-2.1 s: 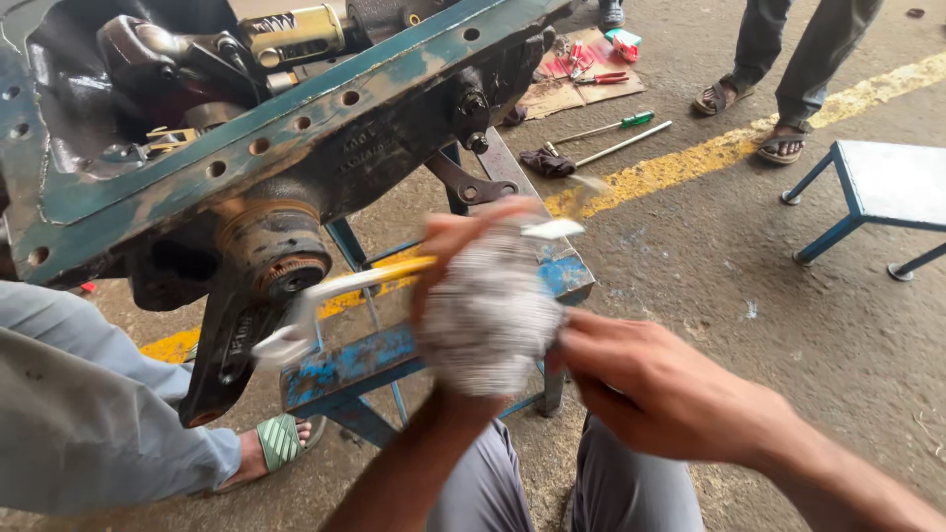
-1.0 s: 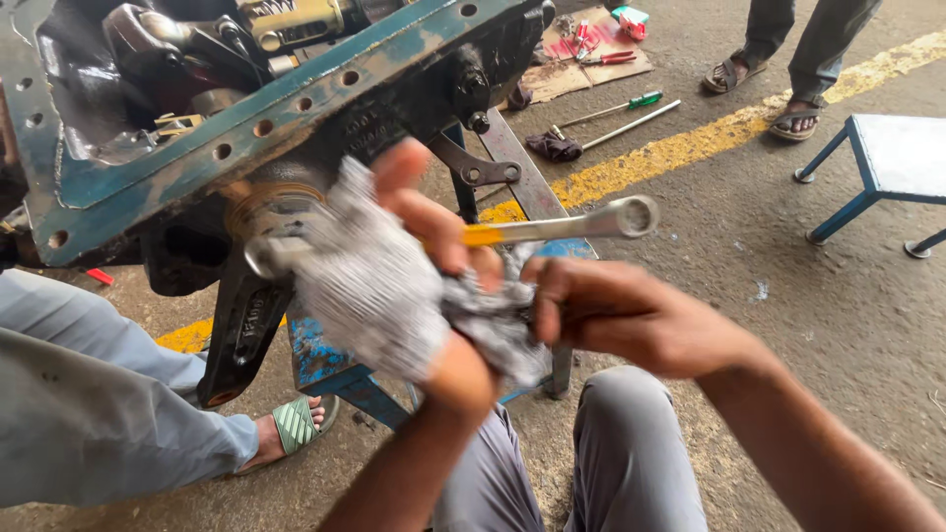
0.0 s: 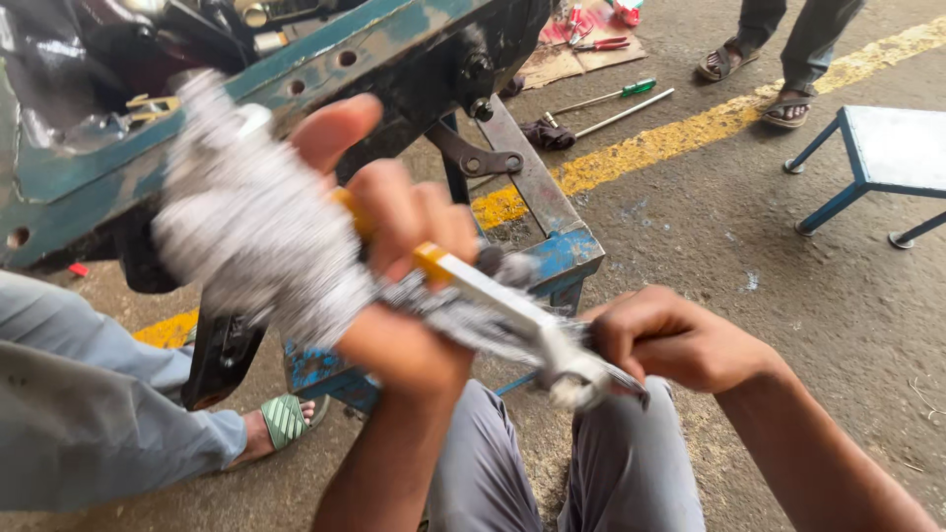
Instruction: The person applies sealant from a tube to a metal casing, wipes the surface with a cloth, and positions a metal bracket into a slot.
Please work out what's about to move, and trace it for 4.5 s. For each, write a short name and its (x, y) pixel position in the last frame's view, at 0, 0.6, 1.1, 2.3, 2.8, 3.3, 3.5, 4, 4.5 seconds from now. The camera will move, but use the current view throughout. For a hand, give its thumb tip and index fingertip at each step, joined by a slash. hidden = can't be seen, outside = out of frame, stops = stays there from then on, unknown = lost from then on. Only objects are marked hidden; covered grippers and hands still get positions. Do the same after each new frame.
ring spanner with yellow band: (424, 257) (467, 299) (396, 273) (454, 219) (446, 196) (473, 173) stops
black-and-white speckled knit cloth: (266, 229) (415, 365) (408, 320) (493, 252) (492, 230) (517, 218) (518, 216) (516, 221) (521, 225)
stained dark grey rag: (480, 307) (526, 360) (777, 351) (578, 190) (539, 243) (561, 223) (560, 226) hidden hidden
left hand: (284, 232)/(384, 153) (497, 316)/(488, 240) (457, 263)/(470, 241) (515, 240)/(505, 160) (507, 220)/(499, 155) (527, 201)/(533, 146) (512, 186)/(531, 158) (519, 198)/(532, 161) (537, 220)/(538, 155)
right hand: (628, 376)/(622, 378) (562, 384)/(549, 341) (816, 291)/(776, 302) (625, 128)/(570, 167) (550, 113)/(605, 26) (538, 55)/outside (533, 43)/outside outside (527, 16)/outside

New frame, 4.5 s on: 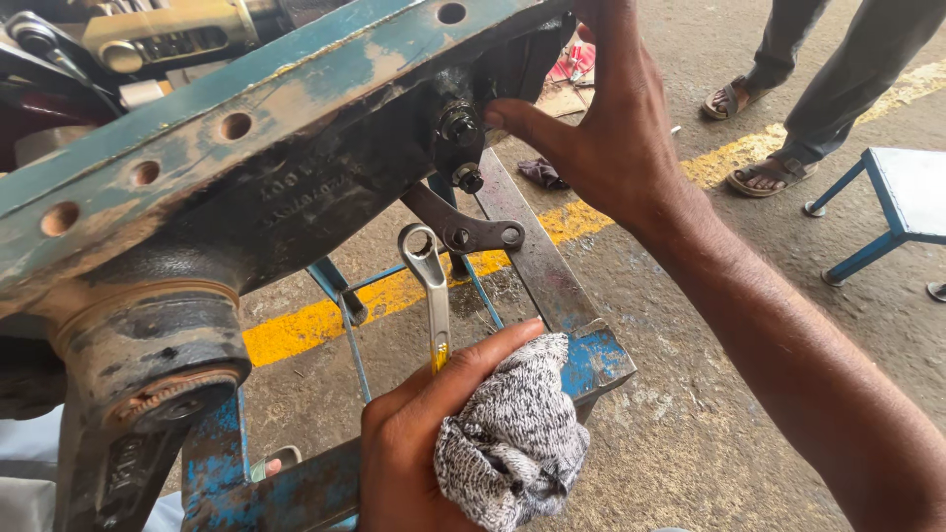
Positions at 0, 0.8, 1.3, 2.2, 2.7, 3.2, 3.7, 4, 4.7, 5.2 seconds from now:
ring spanner with yellow band: (442, 358) (445, 363) (423, 372) (407, 374) (416, 387) (472, 351) (453, 354) (462, 355) (458, 385) (459, 393)
black-and-white speckled knit cloth: (511, 436) (511, 440) (485, 438) (462, 430) (474, 435) (530, 403) (516, 408) (531, 408) (542, 418) (543, 418)
stained dark grey rag: hidden (564, 471) (551, 468) (538, 455) (743, 475) (702, 134) (602, 115) (631, 131) (593, 149) (566, 140)
left hand: (534, 421)/(528, 321) (537, 431)/(531, 324) (508, 419)/(512, 327) (499, 415)/(493, 325) (504, 420)/(508, 337) (534, 407)/(558, 328) (532, 403)/(536, 315) (520, 383)/(542, 321) (519, 412)/(548, 352) (522, 420)/(548, 356)
right hand: (495, 116)/outside (556, 33)/outside (828, 203)/(688, 153) (649, 431)/(645, 363) (806, 455)/(762, 393) (715, 64)/(707, 54) (591, 76)/(596, 79) (648, 38)/(652, 20) (622, 83)/outside (593, 93)/outside

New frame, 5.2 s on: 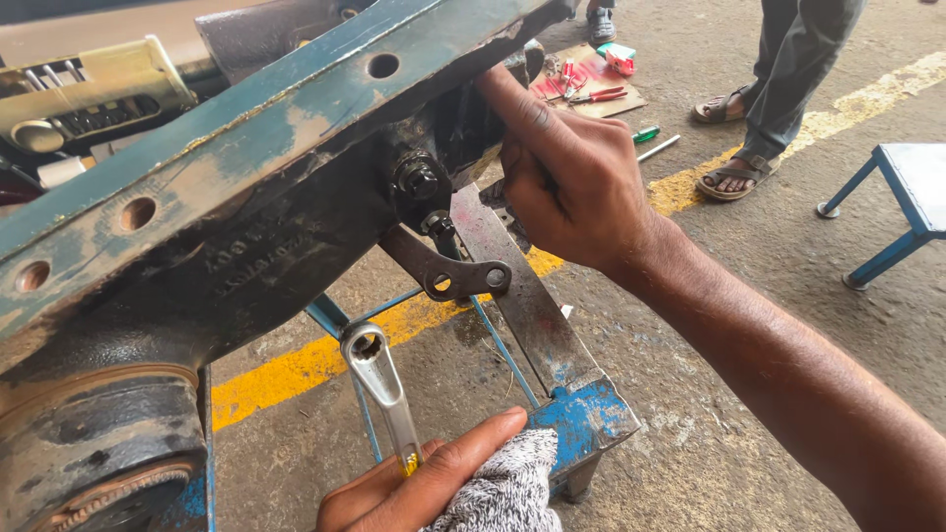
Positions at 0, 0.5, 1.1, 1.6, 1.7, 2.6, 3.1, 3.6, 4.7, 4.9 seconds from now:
ring spanner with yellow band: (412, 464) (402, 462) (407, 454) (417, 437) (417, 438) (382, 424) (316, 480) (276, 449) (182, 497) (203, 480)
black-and-white speckled knit cloth: (500, 488) (494, 489) (495, 486) (492, 484) (491, 486) (437, 484) outside (337, 520) outside outside
stained dark grey rag: (506, 204) (548, 224) (538, 216) (494, 212) (491, 223) (581, 276) (531, 253) (510, 281) (469, 219) (461, 207)
left hand: (478, 490)/(505, 420) (475, 482)/(502, 421) (459, 476)/(504, 418) (481, 474)/(501, 390) (482, 471)/(499, 389) (450, 492)/(470, 394) outside/(416, 429) (376, 512)/(363, 416) outside/(280, 451) outside/(295, 443)
right hand: (531, 156)/(499, 68) (545, 146)/(525, 38) (565, 153)/(507, 77) (525, 168)/(479, 71) (515, 185)/(458, 96) (553, 155)/(477, 72) (518, 142)/(462, 1) (510, 203)/(431, 135) (423, 198)/(340, 93) (464, 150)/(393, 37)

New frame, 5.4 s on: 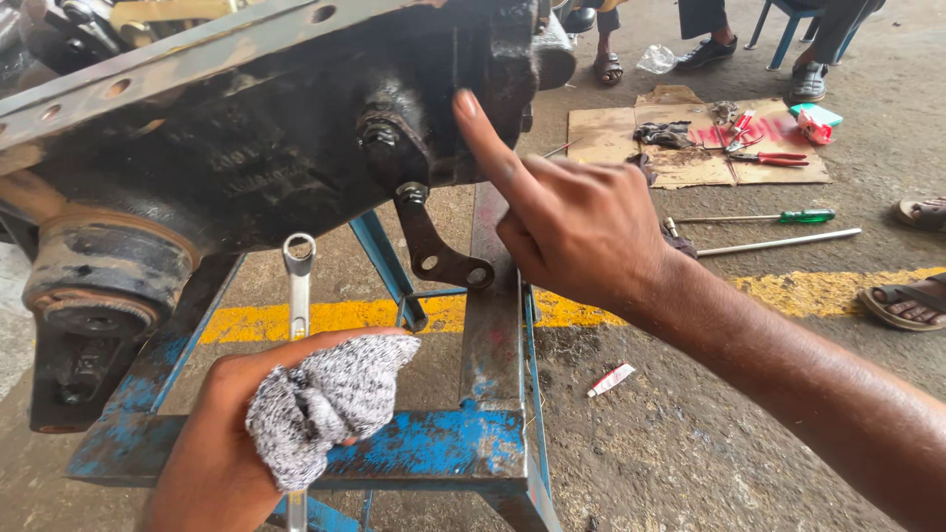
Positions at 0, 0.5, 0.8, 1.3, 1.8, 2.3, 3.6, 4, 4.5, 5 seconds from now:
ring spanner with yellow band: (299, 337) (311, 327) (315, 321) (316, 329) (321, 317) (321, 380) (329, 378) (332, 377) (339, 372) (342, 380)
black-and-white speckled knit cloth: (325, 402) (346, 383) (350, 381) (355, 389) (361, 372) (363, 365) (372, 352) (375, 356) (386, 363) (386, 355)
stained dark grey rag: (546, 209) (602, 206) (520, 95) (478, 79) (467, 85) (470, 207) (538, 257) (485, 200) (491, 192) (511, 215)
left hand: (354, 411)/(378, 341) (374, 396)/(380, 321) (373, 395)/(378, 319) (379, 392)/(398, 318) (382, 387)/(393, 307) (378, 372)/(391, 305) (372, 361)/(396, 299) (383, 364)/(403, 297) (400, 369)/(408, 297) (390, 365)/(407, 302)
right hand: (523, 204)/(470, 99) (576, 123)/(569, 77) (527, 17)/(539, 5) (500, 67)/(494, 43) (492, 56)/(498, 49) (482, 191)/(465, 168) (496, 169)/(516, 178) (478, 164)/(514, 164) (475, 169)/(519, 127) (480, 183)/(508, 132)

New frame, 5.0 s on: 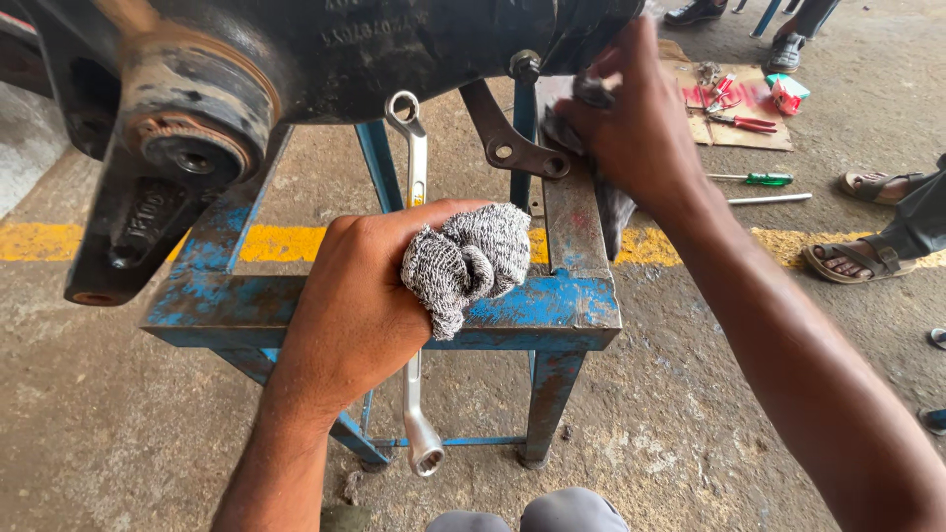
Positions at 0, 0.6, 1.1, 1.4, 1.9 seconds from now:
ring spanner with yellow band: (415, 281) (379, 239) (378, 271) (394, 307) (403, 335)
black-and-white speckled knit cloth: (464, 262) (433, 275) (425, 255) (406, 243) (435, 279)
stained dark grey rag: (588, 140) (496, 318) (503, 324) (609, 365) (620, 288)
left hand: (467, 273)/(494, 207) (466, 272)/(436, 129) (440, 239)/(441, 210) (431, 237)/(426, 197) (442, 270)/(445, 163)
right hand: (560, 99)/(608, 42) (497, 208)/(474, 169) (585, 284)/(566, 283) (810, 388)/(758, 370) (739, 167)/(718, 163)

